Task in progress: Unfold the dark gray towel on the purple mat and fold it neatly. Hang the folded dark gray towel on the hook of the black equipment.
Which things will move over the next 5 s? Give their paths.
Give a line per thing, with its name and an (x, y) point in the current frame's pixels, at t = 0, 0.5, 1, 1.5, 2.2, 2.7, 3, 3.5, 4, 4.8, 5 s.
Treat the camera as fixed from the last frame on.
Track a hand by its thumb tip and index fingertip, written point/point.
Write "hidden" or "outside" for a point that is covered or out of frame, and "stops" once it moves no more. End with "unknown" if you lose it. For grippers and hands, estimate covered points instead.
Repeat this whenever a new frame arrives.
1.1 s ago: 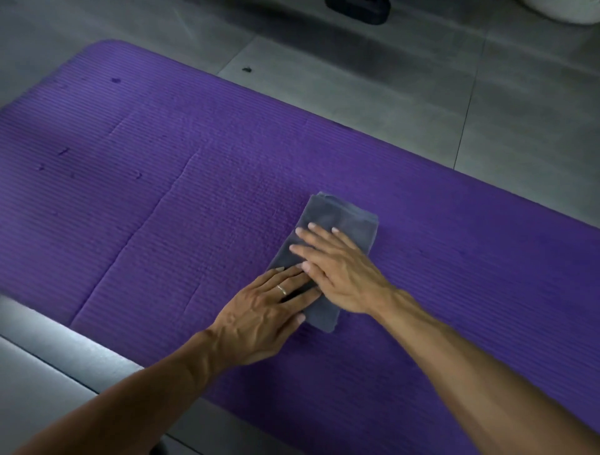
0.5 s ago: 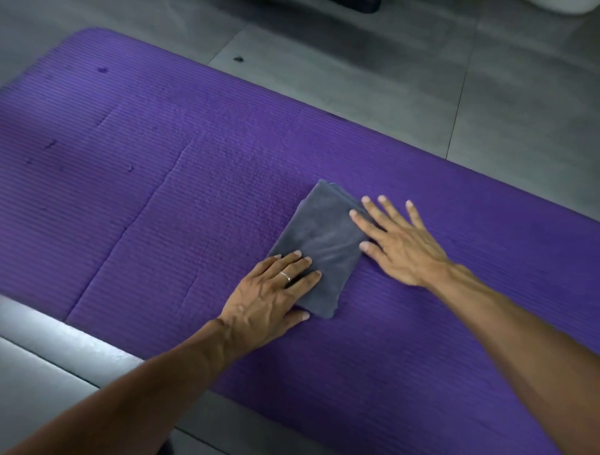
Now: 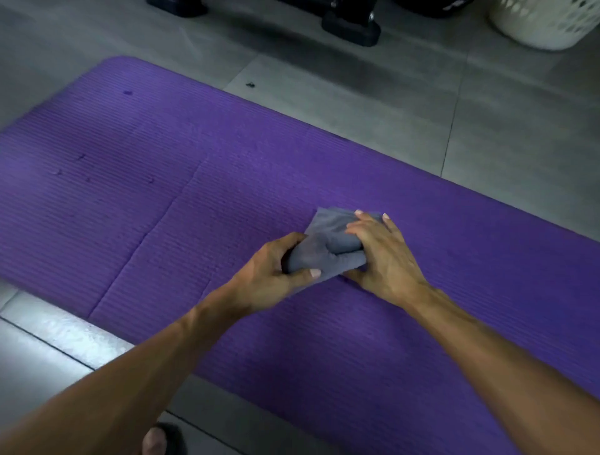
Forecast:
dark gray towel: (330, 247) (339, 222) outside hidden hidden hidden hidden hidden hidden hidden hidden
left hand: (318, 271)/(319, 251) (289, 247)/(284, 234) unknown
right hand: (341, 269)/(344, 233) (355, 233)/(380, 223) outside unknown

